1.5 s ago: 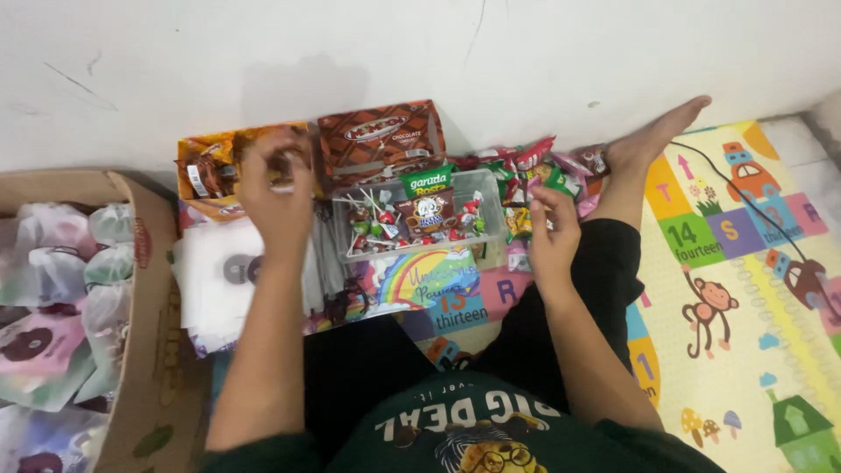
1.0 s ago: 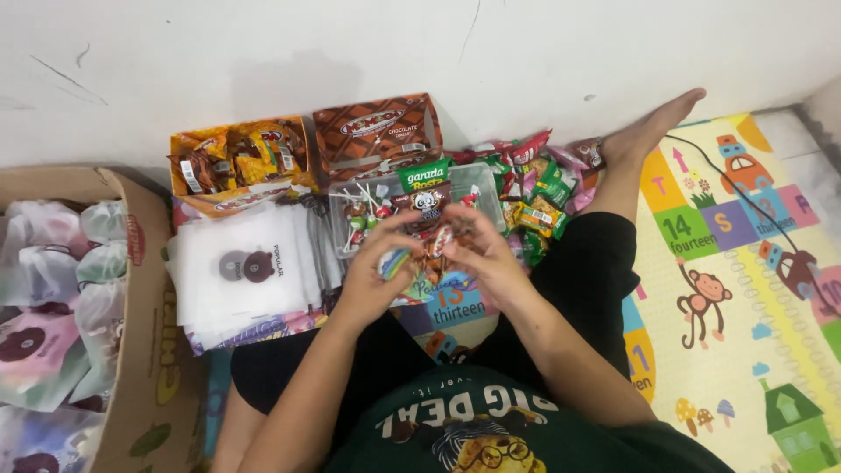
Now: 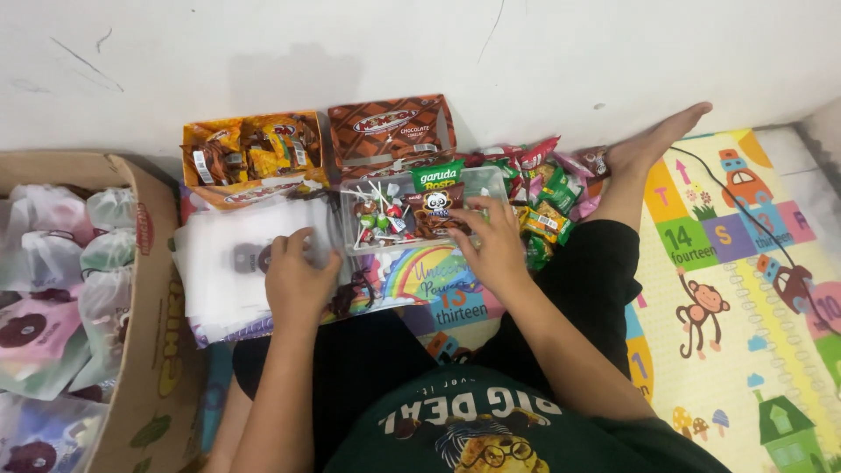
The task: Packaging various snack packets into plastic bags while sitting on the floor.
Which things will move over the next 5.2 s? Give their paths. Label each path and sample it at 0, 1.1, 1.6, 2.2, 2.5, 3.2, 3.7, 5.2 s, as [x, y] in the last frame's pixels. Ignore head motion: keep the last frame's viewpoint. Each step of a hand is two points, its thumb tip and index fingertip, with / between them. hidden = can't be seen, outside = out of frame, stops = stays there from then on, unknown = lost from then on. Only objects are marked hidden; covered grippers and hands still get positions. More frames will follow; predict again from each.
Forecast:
frosted drawstring bag with bear print: [258, 255] [249, 261] [279, 235] [364, 214] [377, 210] [432, 239] [435, 233] [395, 224]
green Garuda Rosta packet: [438, 181] [435, 181] [462, 167] [433, 218] [402, 203] [397, 213] [412, 212] [375, 208]
brown panda snack packet: [436, 206] [436, 206] hidden hidden hidden hidden hidden [490, 195]
left hand: [335, 254]/[310, 233] [305, 259]/[311, 242] [328, 254]/[303, 229] [387, 259]/[385, 219] [411, 266]/[422, 234] [363, 215]/[276, 169] [400, 262]/[385, 235] [381, 241]/[368, 217]
right hand: [451, 231]/[450, 214] [440, 176]/[439, 151] [489, 163]/[490, 160] [468, 218]/[455, 215] [436, 238]/[425, 222] [452, 246]/[447, 224] [454, 238]/[451, 220] [509, 202]/[517, 196]

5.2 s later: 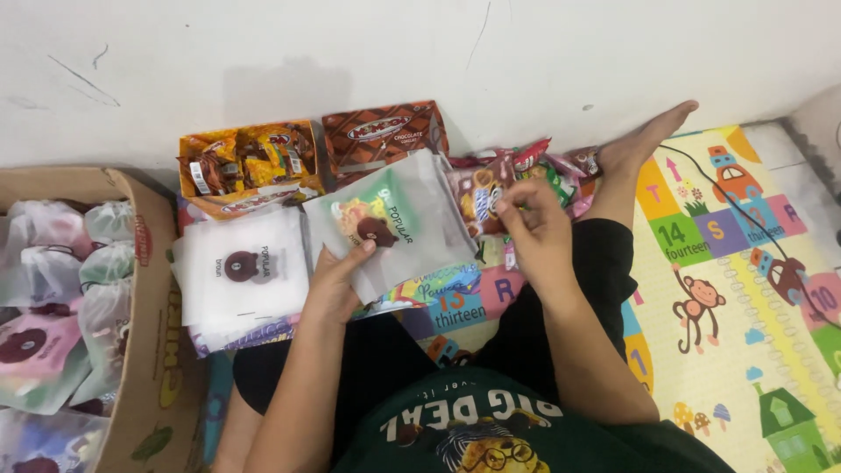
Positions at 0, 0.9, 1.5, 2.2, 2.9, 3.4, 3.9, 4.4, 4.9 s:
frosted drawstring bag with bear print: [388, 226] [412, 249] [424, 244] [423, 244] [431, 257] [423, 253] [414, 255] [356, 217] [376, 227]
green Garuda Rosta packet: [369, 213] [400, 220] [413, 219] [417, 221] [425, 238] [410, 236] [405, 237] [335, 207] [353, 215]
brown panda snack packet: [481, 196] [420, 258] [421, 262] [401, 255] hidden hidden hidden [343, 253] [363, 258]
brown wrapped chocolate snack: hidden hidden hidden hidden hidden hidden hidden [461, 225] [492, 193]
left hand: [376, 245]/[363, 222] [415, 283]/[390, 226] [413, 297]/[389, 224] [413, 275]/[391, 227] [427, 288]/[412, 245] [421, 295]/[405, 247] [418, 283]/[396, 239] [342, 237]/[331, 220] [361, 246]/[350, 226]
right hand: [500, 202]/[507, 196] [440, 274]/[450, 257] [449, 268]/[451, 257] [441, 283]/[441, 252] [446, 276]/[448, 259] [451, 266]/[448, 248] [446, 275]/[434, 256] [460, 229]/[456, 210] [501, 203]/[511, 161]

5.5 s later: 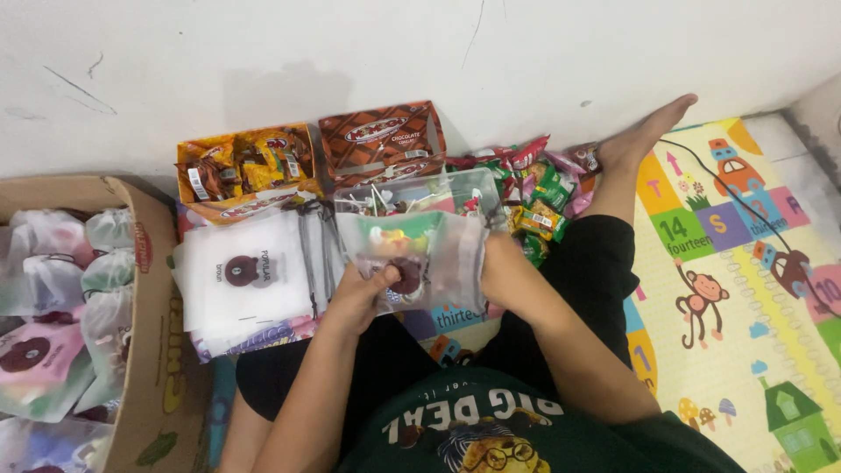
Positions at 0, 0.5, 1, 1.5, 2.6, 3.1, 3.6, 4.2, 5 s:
frosted drawstring bag with bear print: [414, 258] [399, 244] [356, 225] [383, 225] [447, 186] [429, 208] [441, 222] [439, 225] [433, 225]
green Garuda Rosta packet: [401, 235] [381, 221] [329, 210] [360, 211] [416, 188] [420, 202] [423, 219] hidden hidden
brown panda snack packet: hidden hidden [338, 257] [370, 254] hidden hidden hidden hidden hidden
red lollipop: hidden hidden hidden [465, 219] [485, 200] hidden hidden hidden hidden
left hand: [403, 272]/[394, 244] [396, 275]/[381, 237] [338, 246]/[333, 228] [365, 247]/[370, 238] [423, 236]/[406, 212] [392, 198]/[397, 180] [391, 210]/[400, 184] [364, 218]/[389, 190] [328, 223]/[353, 199]
right hand: [445, 266]/[453, 242] [439, 272]/[442, 247] [468, 223]/[466, 214] [470, 239]/[469, 213] [513, 164]/[502, 163] [461, 186]/[456, 191] [502, 204]/[490, 177] [519, 201]/[487, 182] [554, 193]/[520, 176]

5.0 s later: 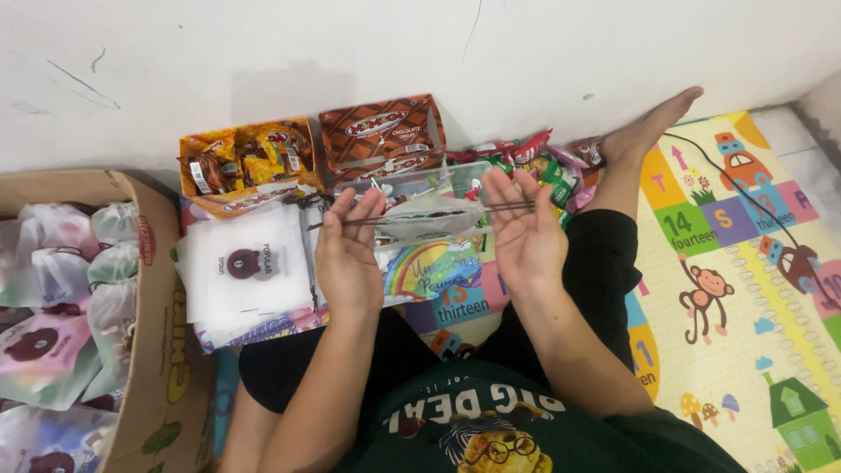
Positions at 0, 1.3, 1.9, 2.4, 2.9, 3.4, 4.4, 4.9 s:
frosted drawstring bag with bear print: [431, 219] [425, 213] [437, 243] [429, 244] [421, 225] [427, 218] [427, 209] [426, 211]
left hand: [327, 218]/[351, 194] [314, 208]/[278, 191] [451, 279]/[419, 218] [403, 239]/[377, 219] [363, 215]/[388, 204] [399, 235]/[386, 205] [386, 230]/[385, 237] [359, 225]/[378, 224]
right hand: [553, 188]/[519, 170] [426, 222]/[424, 194] [434, 230]/[430, 204] [482, 208]/[449, 189] [462, 217]/[457, 195] [468, 208]/[471, 199] [479, 201]/[478, 208] [477, 202]/[474, 213]

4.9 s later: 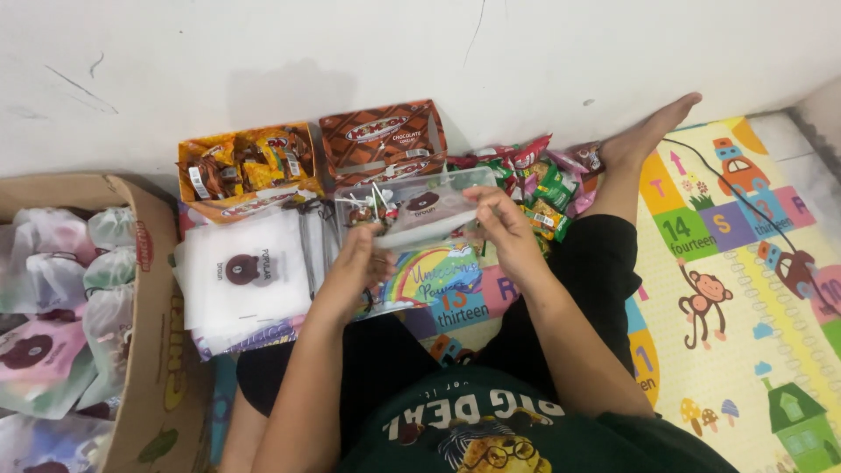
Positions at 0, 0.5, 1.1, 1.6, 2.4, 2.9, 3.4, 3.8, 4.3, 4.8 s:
frosted drawstring bag with bear print: [427, 214] [423, 227] [402, 224] [443, 263] [48, 297] outside hidden hidden hidden hidden
red Garuda Rosta packet: hidden hidden hidden hidden hidden hidden hidden hidden [528, 168] [492, 221]
left hand: [360, 229]/[379, 227] [396, 231]/[369, 199] [403, 249]/[362, 207] [446, 295]/[428, 237] [54, 314]/outside [140, 301]/[41, 335] [328, 239]/[234, 259] [425, 249]/[428, 235] [424, 249]/[426, 230] [463, 261]/[436, 207]
right hand: [479, 206]/[475, 217] [481, 243]/[482, 222] [456, 263]/[464, 200] [449, 230]/[453, 207] [494, 200]/[491, 190] [486, 204]/[482, 191] [552, 181]/[550, 170] [532, 186]/[533, 173] [528, 186]/[527, 170] [489, 237]/[495, 173]

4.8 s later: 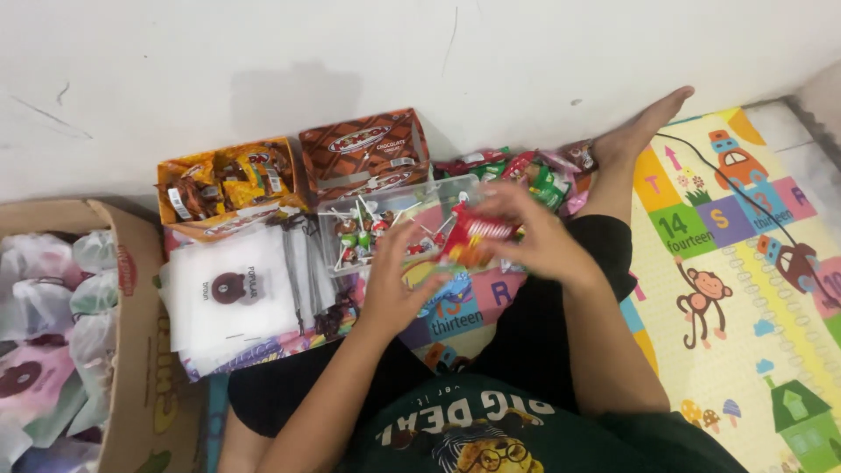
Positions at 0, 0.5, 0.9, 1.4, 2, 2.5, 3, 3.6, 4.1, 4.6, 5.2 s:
red Garuda Rosta packet: [476, 236] [433, 217] [411, 205] [424, 235] [424, 235] [417, 214] [412, 199] [415, 219] stops
small brown and silver snack packet: hidden hidden hidden hidden hidden hidden hidden hidden hidden [451, 251] [428, 231]
left hand: [448, 277]/[419, 222] [428, 267]/[394, 225] [421, 265]/[428, 244] [417, 283]/[422, 268] [416, 275]/[424, 262] [416, 256]/[406, 214] [442, 243]/[399, 197] [444, 258]/[458, 239] [444, 260]/[455, 244] [471, 264]/[453, 219] [398, 254]/[377, 230]
right hand: [474, 252]/[477, 186] [437, 239]/[447, 192] [415, 210]/[432, 159] [487, 169]/[481, 160] [449, 174]/[449, 168] [473, 212]/[481, 179] [508, 197]/[512, 188] [531, 209]/[529, 202] [518, 195]/[518, 203] [458, 242]/[455, 238] [438, 243]/[438, 215]

